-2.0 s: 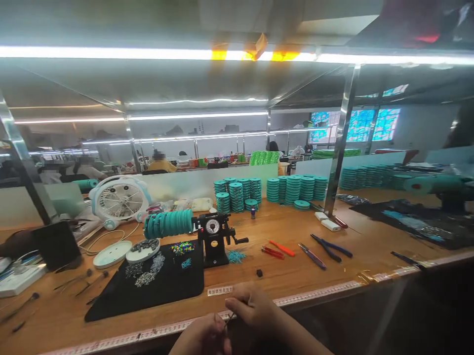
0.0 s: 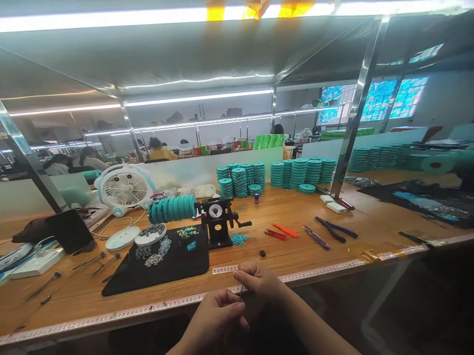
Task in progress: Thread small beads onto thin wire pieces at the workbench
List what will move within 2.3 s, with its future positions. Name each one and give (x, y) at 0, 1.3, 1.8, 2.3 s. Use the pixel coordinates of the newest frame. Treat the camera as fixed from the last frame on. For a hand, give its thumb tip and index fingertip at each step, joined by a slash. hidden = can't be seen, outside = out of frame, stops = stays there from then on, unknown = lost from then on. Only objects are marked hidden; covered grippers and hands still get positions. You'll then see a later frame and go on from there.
left hand: (246, 307)/(240, 308) (245, 301)/(237, 307) (245, 300)/(238, 304) (246, 296)/(251, 296)
right hand: (234, 273)/(252, 285) (233, 278)/(252, 287) (232, 278)/(247, 294) (231, 286)/(249, 295)

